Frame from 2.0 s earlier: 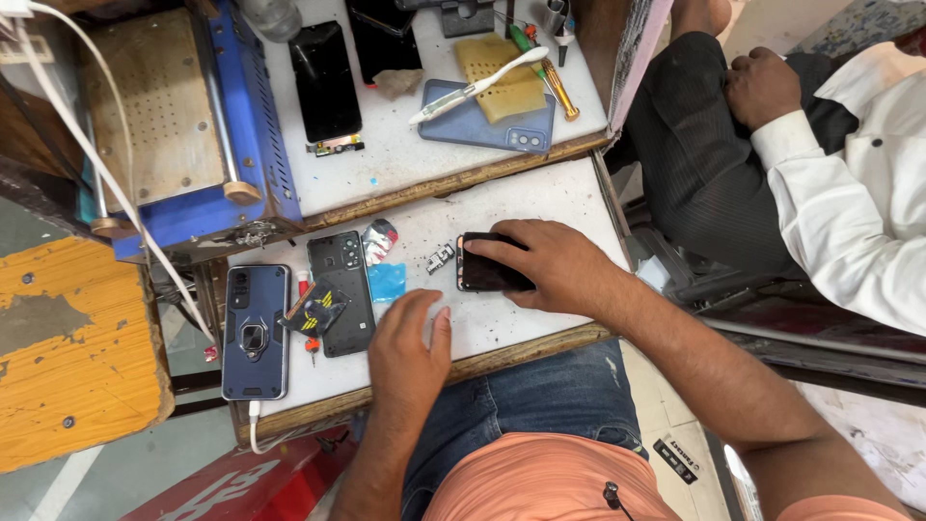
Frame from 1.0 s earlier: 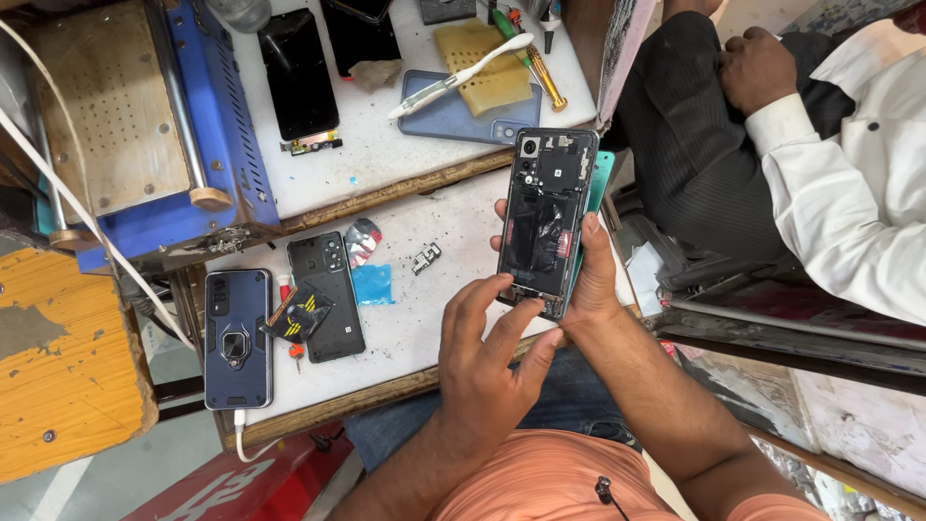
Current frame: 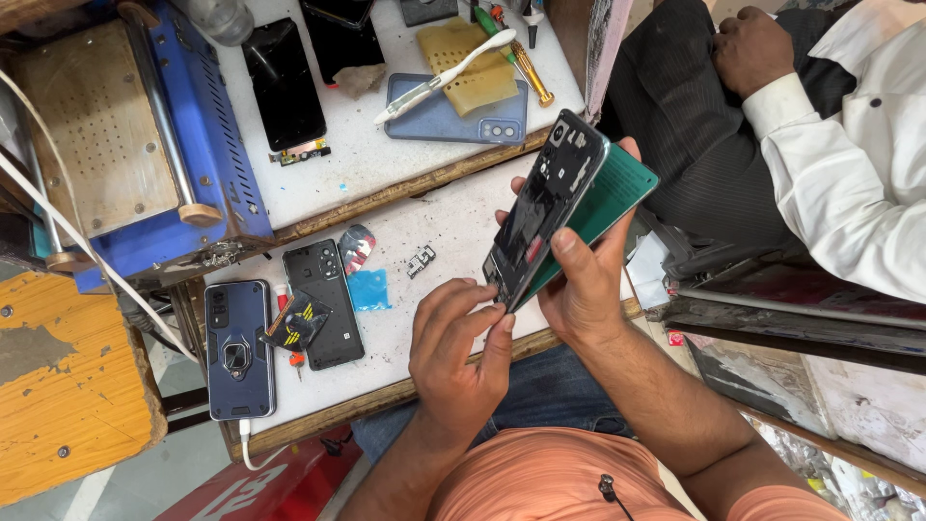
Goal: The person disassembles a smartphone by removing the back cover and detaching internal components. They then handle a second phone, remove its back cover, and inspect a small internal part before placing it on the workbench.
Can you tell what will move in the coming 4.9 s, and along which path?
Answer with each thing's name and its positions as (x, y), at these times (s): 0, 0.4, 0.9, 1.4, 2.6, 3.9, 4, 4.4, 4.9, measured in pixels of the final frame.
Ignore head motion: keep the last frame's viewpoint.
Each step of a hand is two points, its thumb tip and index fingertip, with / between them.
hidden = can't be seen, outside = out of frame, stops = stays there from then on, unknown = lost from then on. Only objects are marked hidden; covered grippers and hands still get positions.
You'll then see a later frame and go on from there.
opened smartphone chassis: (546, 210) (481, 237) (417, 305) (341, 362) (391, 383) (398, 351) (402, 347) (440, 359) (430, 344)
display panel with teal backing: (593, 214) (559, 239) (558, 228) (534, 249) (533, 199) stops
left hand: (514, 314)/(501, 305) (516, 322)/(444, 197) (486, 328)/(396, 236) (419, 343)/(328, 301) (453, 409)/(388, 327) (452, 379)/(397, 299) (455, 376)/(399, 296) (490, 360)/(456, 309) (487, 346)/(424, 295)
right hand: (563, 237)/(623, 146) (531, 295)/(611, 153) (560, 238)/(576, 170) (558, 252)/(537, 236) (501, 342)/(485, 316) (509, 340)/(481, 307) (510, 337)/(484, 303) (497, 318)/(492, 309) (504, 307)/(512, 306)

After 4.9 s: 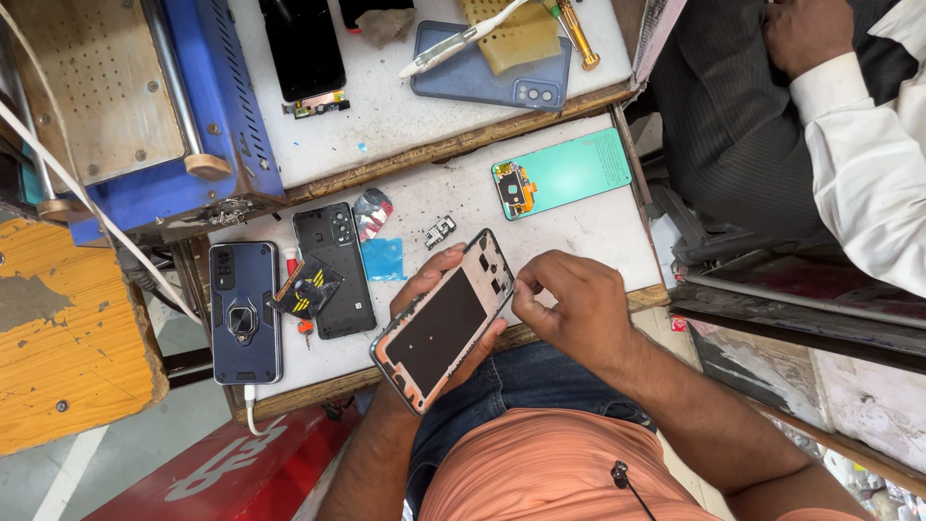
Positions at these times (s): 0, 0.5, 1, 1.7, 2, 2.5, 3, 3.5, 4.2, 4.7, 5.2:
opened smartphone chassis: (443, 318) (428, 313) (496, 331) (445, 305) (501, 271) (497, 261) (495, 259) (491, 259) (497, 265) (511, 259) (508, 262)
small razor blade piece: hidden hidden hidden hidden hidden hidden hidden hidden (330, 241) (505, 221) (509, 218)
left hand: (502, 324)/(441, 268) (488, 322)/(419, 262) (518, 327)/(505, 304) (507, 324)/(455, 260) (469, 333)/(445, 238) (227, 232)/(209, 226) (222, 218)/(211, 221) (218, 219)/(205, 224) (329, 252)/(318, 225) (500, 235)/(500, 218) (507, 227)/(508, 217)
right hand: (520, 285)/(528, 284) (535, 299)/(525, 286) (514, 284)/(519, 276) (551, 274)/(543, 261) (571, 248)/(549, 238) (550, 261)/(538, 224) (539, 272)/(533, 217) (538, 269)/(530, 219) (542, 269)/(531, 222) (526, 271)/(520, 223) (522, 280)/(517, 230)

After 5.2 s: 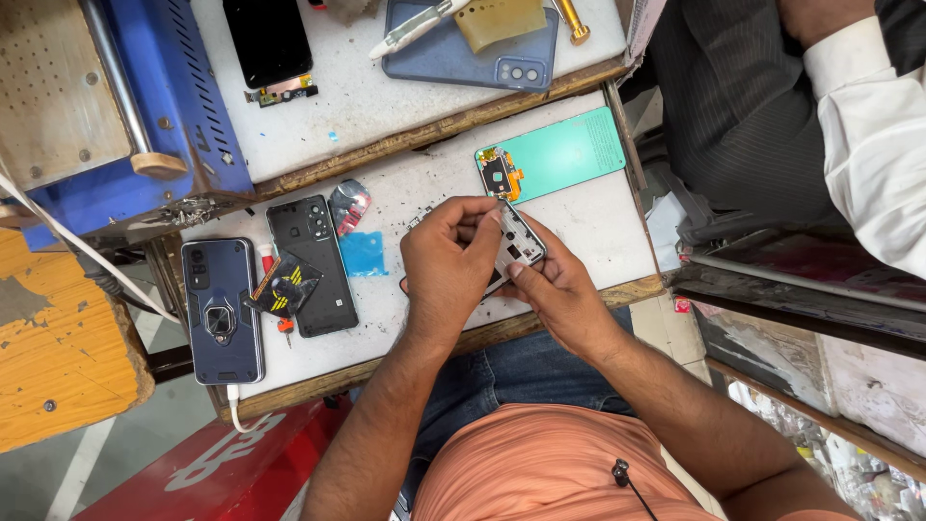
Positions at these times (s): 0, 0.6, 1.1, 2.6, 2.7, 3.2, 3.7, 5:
opened smartphone chassis: (501, 250) (506, 249) (512, 249) (513, 245) (512, 246) (524, 240) (513, 250) (528, 247)
small razor blade piece: (499, 205) (504, 207) (513, 212) (513, 207) (514, 205) (526, 223) (512, 216) (531, 228)
left hand: (497, 215)/(499, 204) (501, 215)/(503, 204) (508, 219)/(510, 208) (510, 217)/(514, 211) (508, 216)/(512, 210) (521, 227)/(523, 222) (506, 223)/(508, 213) (524, 238)/(526, 228)

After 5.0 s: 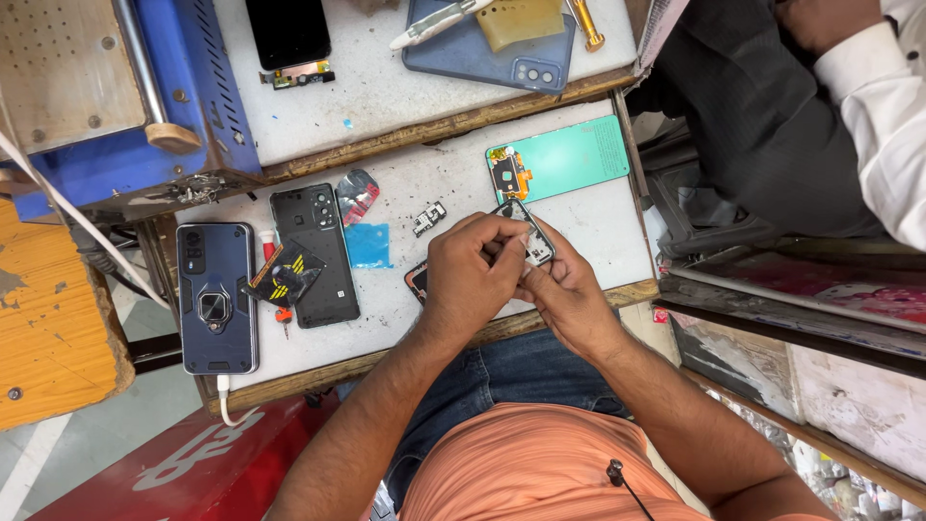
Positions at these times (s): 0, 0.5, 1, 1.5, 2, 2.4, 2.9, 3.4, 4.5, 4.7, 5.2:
opened smartphone chassis: (524, 249) (492, 270) (503, 314) (506, 309) (507, 303) (505, 288) (498, 273) (488, 282) (495, 273) (496, 276) (467, 285)
small razor blade piece: (530, 230) hidden hidden hidden hidden hidden hidden (441, 206) (410, 189) stops
left hand: (522, 239)/(525, 229) (492, 287)/(488, 276) (506, 316)/(501, 305) (502, 315)/(498, 308) (503, 315)/(499, 307) (500, 314)/(496, 302) (488, 293)/(486, 279) (441, 210)/(443, 198) (524, 303)/(491, 234) (524, 314)/(491, 240) (487, 342)/(469, 254)
right hand: (524, 268)/(521, 216) (529, 268)/(514, 222) (551, 251)/(532, 223) (543, 251)/(533, 223) (558, 252)/(537, 224) (545, 245)/(537, 223) (541, 235)/(530, 210) (548, 239)/(537, 221) (517, 228)/(521, 219) (515, 232)/(522, 227) (542, 245)/(549, 249)

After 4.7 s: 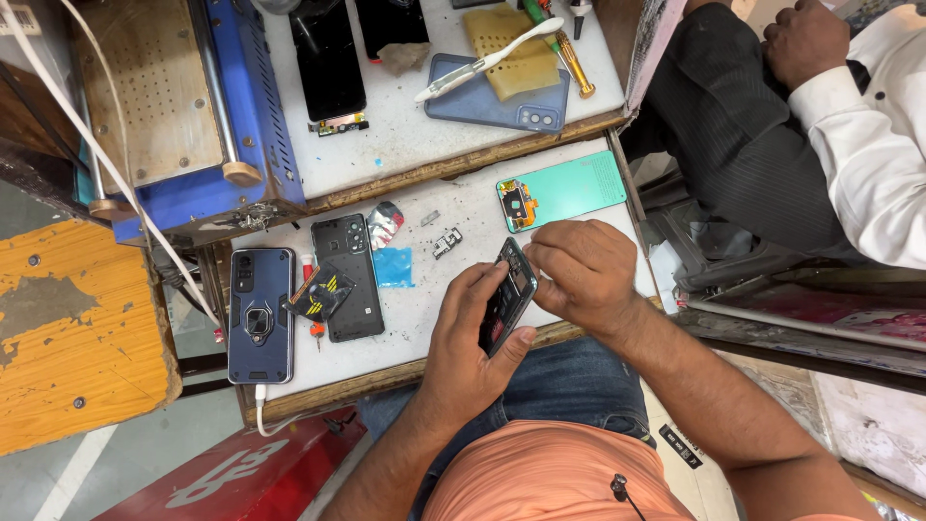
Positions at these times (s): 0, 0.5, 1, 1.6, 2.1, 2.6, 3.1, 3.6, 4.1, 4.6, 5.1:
opened smartphone chassis: (508, 297) (483, 303) (500, 310) (485, 307) (498, 296) (461, 284) (230, 78) (134, 29) (146, 94) stops
display panel with teal backing: (561, 190) (561, 190) (561, 190) (561, 190) (561, 190) (561, 190) (561, 190) (561, 190) (572, 188) (457, 161) (319, 129)
left hand: (535, 332)/(503, 264) (500, 355)/(483, 276) (520, 366)/(496, 284) (493, 366)/(485, 282) (518, 337)/(490, 268) (476, 319)/(460, 260) (278, 115)/(195, 46) (185, 44)/(116, 31) (554, 232)/(563, 161) (440, 215)/(458, 200) (360, 210)/(348, 153)
right hand: (524, 256)/(530, 250) (549, 266)/(555, 269) (516, 276)/(524, 270) (513, 275)/(522, 275) (517, 262)/(522, 254) (536, 265)/(540, 269) (600, 257)/(597, 267) (582, 265)/(575, 260) (609, 270)/(587, 270) stops

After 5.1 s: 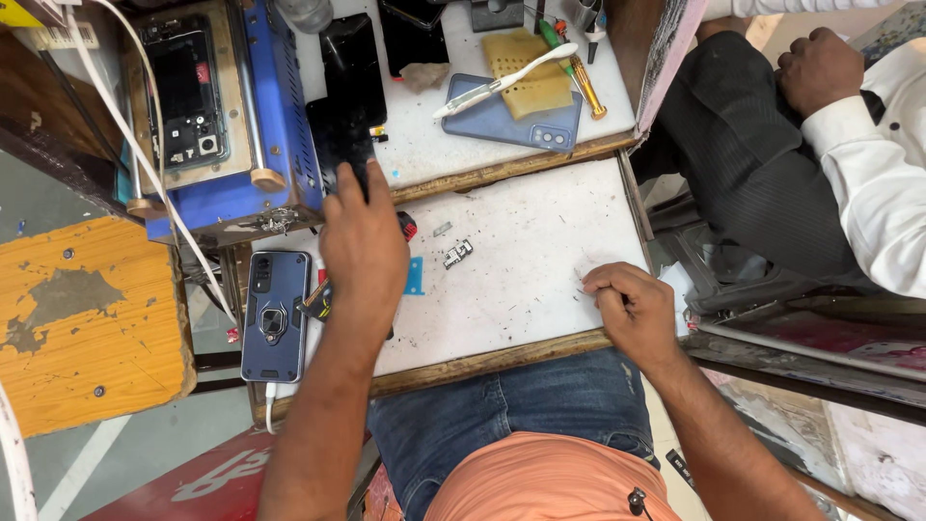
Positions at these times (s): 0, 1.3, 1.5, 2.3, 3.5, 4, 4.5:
small silver and black internal bracket: (457, 253) (459, 252) (469, 256) (485, 259) (485, 257) (496, 261) (493, 261)
left hand: (376, 219)/(367, 164) (454, 279)/(445, 262) (472, 266)/(462, 254) (480, 272)/(477, 259) (487, 271)/(485, 260) (492, 272)/(488, 262) (494, 277)/(493, 266)
right hand: (611, 289)/(591, 284) (496, 255)/(490, 243) (512, 259)/(508, 247) (495, 262)/(492, 263) (503, 263)/(498, 256) (508, 261)/(504, 259) (502, 264)/(493, 264)

